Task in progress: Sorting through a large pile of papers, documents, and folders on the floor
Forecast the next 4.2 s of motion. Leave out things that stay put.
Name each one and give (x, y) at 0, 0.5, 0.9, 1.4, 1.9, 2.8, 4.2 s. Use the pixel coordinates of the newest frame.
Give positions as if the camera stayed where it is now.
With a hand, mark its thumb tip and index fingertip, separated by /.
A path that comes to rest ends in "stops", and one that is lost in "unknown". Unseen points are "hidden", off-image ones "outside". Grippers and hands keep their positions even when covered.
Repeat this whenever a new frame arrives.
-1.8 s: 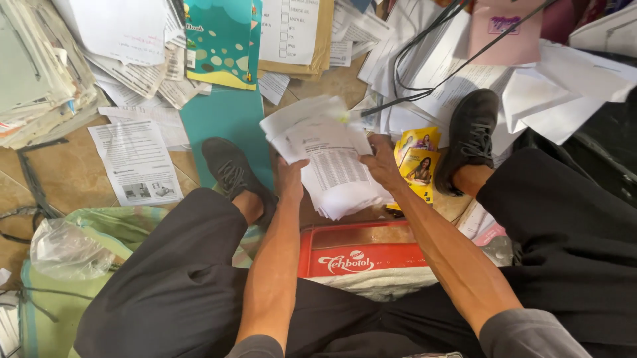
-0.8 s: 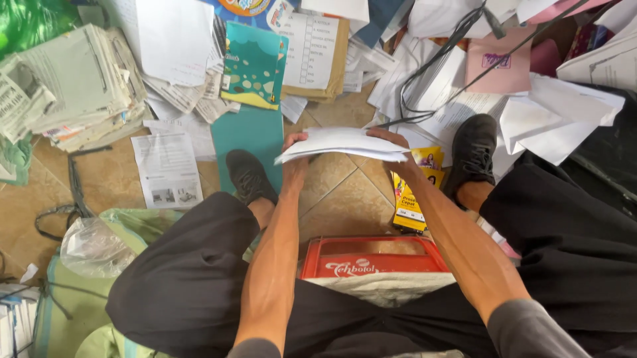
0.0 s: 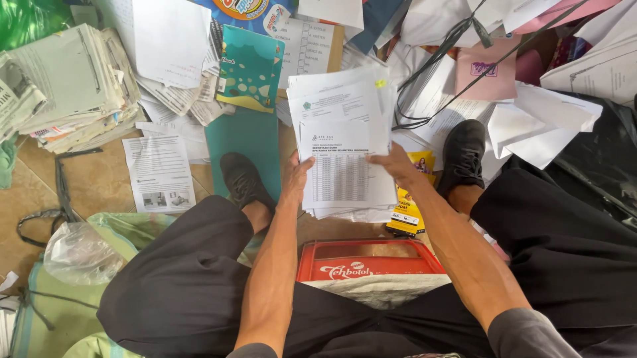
paper stack with printed table on top: (342, 144) (338, 151) (340, 148) (271, 133) (121, 311) (129, 261) (202, 102)
green woven sack with stripes: (129, 231) (129, 231) (129, 231) (129, 231) (129, 231) (218, 285) (95, 286)
left hand: (315, 158)/(313, 149) (306, 161)/(296, 158) (301, 162)/(290, 157) (230, 176)/(213, 173) outside (219, 304)/(219, 298) (113, 333)/(112, 329)
right hand: (365, 159)/(372, 146) (358, 170)/(366, 153) (355, 167)/(362, 152) (305, 156)/(313, 130) (149, 252)/(147, 211) (132, 237)/(126, 211) (226, 109)/(244, 67)

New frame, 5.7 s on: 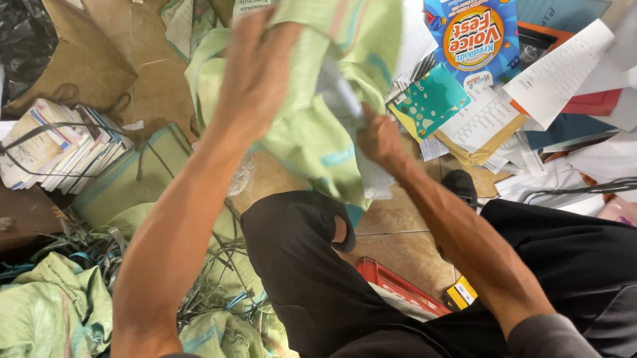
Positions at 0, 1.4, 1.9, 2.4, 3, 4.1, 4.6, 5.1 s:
paper stack with printed table on top: (353, 119) (357, 120) (289, 74) hidden hidden hidden hidden hidden
green woven sack with stripes: (309, 94) (328, 103) (220, 86) (238, 102) (191, 101) hidden (304, 73) (304, 73)
teal folder with brochures: (352, 211) (352, 211) (352, 211) (352, 211) (352, 211) (367, 167) (524, 84) outside
left hand: (284, 22)/(287, 25) (252, 93)/(253, 71) (124, 10)/(130, 21) outside/(137, 28) (104, 86)/(82, 76) unknown
right hand: (363, 124)/(361, 109) (377, 127)/(384, 126) (337, 131)/(327, 125) (315, 161)/(337, 109) (337, 99)/(330, 61) (399, 156)/(404, 149) (617, 60)/(606, 69) outside

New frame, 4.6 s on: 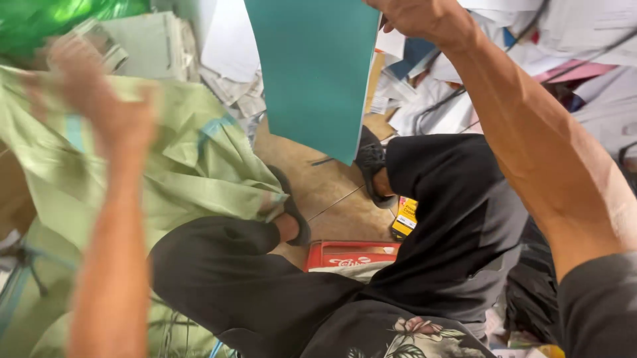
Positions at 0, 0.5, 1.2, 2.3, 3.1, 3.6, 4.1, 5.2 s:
teal folder with brochures: (314, 70) (400, 49) (432, 56) (444, 57) (432, 66) (431, 55) (452, 49) (388, 46)
left hand: (150, 90)/(108, 57) outside/(332, 4) (397, 48)/(393, 59) (432, 55)/(433, 55) (410, 53)/(417, 68) (414, 43)/(422, 57) (446, 36)/(438, 32) (344, 17)/outside
right hand: (368, 11)/(368, 20) (474, 45)/(476, 27) (475, 47)/(471, 63) (432, 66)/(447, 53) (452, 50)/(441, 44) (436, 65)/(448, 34) (434, 65)/(454, 33) (432, 45)/(428, 38)

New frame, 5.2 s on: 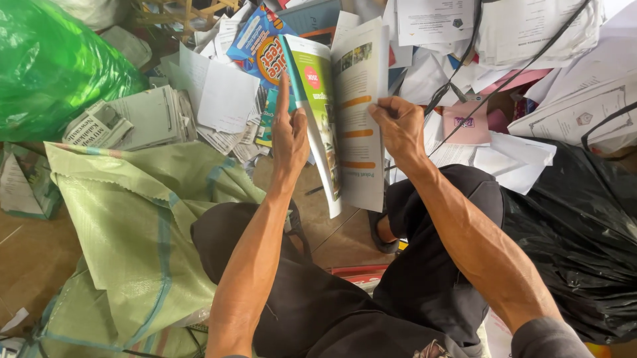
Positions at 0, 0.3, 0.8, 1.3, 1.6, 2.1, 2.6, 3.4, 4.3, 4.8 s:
teal folder with brochures: (336, 119) (340, 115) (329, 113) (323, 117) (334, 121) (343, 129) (343, 134) (338, 123) (320, 119) (319, 116)
left hand: (297, 105)/(293, 75) (302, 109)/(298, 101) (243, 107)/(242, 101) (258, 118)/(252, 101) (318, 125)/(315, 112) (339, 124)/(313, 91) (335, 121)/(334, 106) (326, 112)/(332, 106) (301, 113)/(304, 123) (294, 113)/(297, 113)
right hand: (374, 109)/(370, 104) (387, 101)/(389, 107) (443, 82)/(439, 91) (414, 105)/(430, 66) (351, 128)/(356, 98) (357, 129)/(350, 98) (342, 138)/(346, 113) (326, 128)/(334, 96) (323, 126)/(322, 95) (334, 121)/(331, 92)

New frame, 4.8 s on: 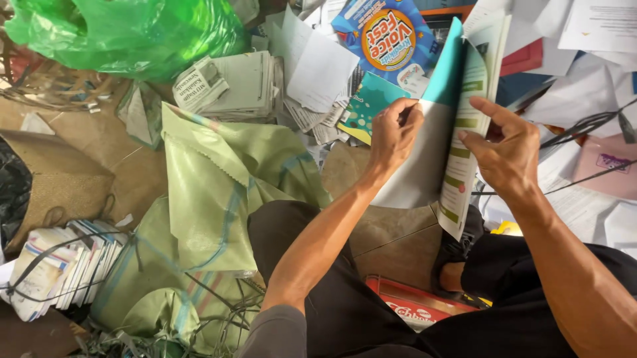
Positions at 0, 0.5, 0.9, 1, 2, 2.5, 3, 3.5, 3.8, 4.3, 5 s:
teal folder with brochures: (448, 124) (458, 121) (467, 120) (471, 120) (471, 110) (517, 133) outside (536, 283) (495, 289) (509, 252) (509, 252)
black plastic strap: (577, 129) (577, 129) (577, 129) (577, 129) (577, 129) (577, 129) (577, 129) (526, 200) (500, 196) (504, 179) (499, 151)
stack of white text documents: (562, 184) (562, 184) (562, 184) (562, 184) (562, 184) (562, 184) (562, 184) (562, 184) (562, 184) (562, 184) (525, 175)
left hand: (419, 111)/(421, 112) (402, 108)/(407, 104) (401, 100)/(410, 101) (400, 97)/(407, 101) (356, 89)/(364, 87) (471, 132)/(476, 114) (447, 164)/(448, 161) (426, 216)/(420, 212) (426, 226)/(419, 223) (494, 214)/(482, 188) (464, 153)/(443, 133)
right hand: (465, 137)/(475, 100) (485, 133)/(495, 93) (493, 130)/(505, 88) (498, 128)/(509, 88) (538, 122)/(553, 80) (483, 136)/(502, 97) outside (572, 310)/(581, 297) (533, 315)/(537, 308) (520, 190)/(523, 189) (483, 217)/(518, 197)

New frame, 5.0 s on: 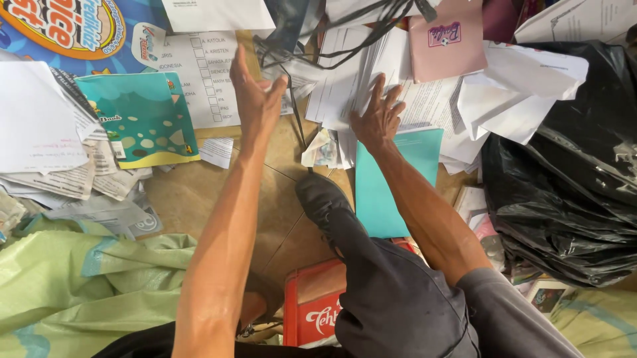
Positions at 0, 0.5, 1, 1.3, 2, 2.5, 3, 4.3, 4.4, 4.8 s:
black plastic strap: (323, 55) (314, 238) stops
stack of white text documents: (368, 80) (363, 84) (381, 81) (378, 81) outside outside outside (275, 291) (275, 286) (291, 267)
left hand: (286, 71)/(244, 48) (334, 118)/(302, 98) (367, 141)/(356, 119) (352, 128)/(348, 108) (307, 315)/(326, 284) outside/(189, 327) (216, 293)/(197, 270) (251, 238)/(242, 229) (252, 234)/(244, 226) (266, 225)/(253, 217)
right hand: (357, 116)/(382, 73) (406, 124)/(398, 76) (369, 117)/(361, 81) (363, 111)/(370, 68) (431, 148)/(465, 70) (440, 336)/(467, 310) (317, 240)/(309, 202) (315, 234)/(317, 204) (313, 233)/(319, 210) (317, 222)/(325, 200)

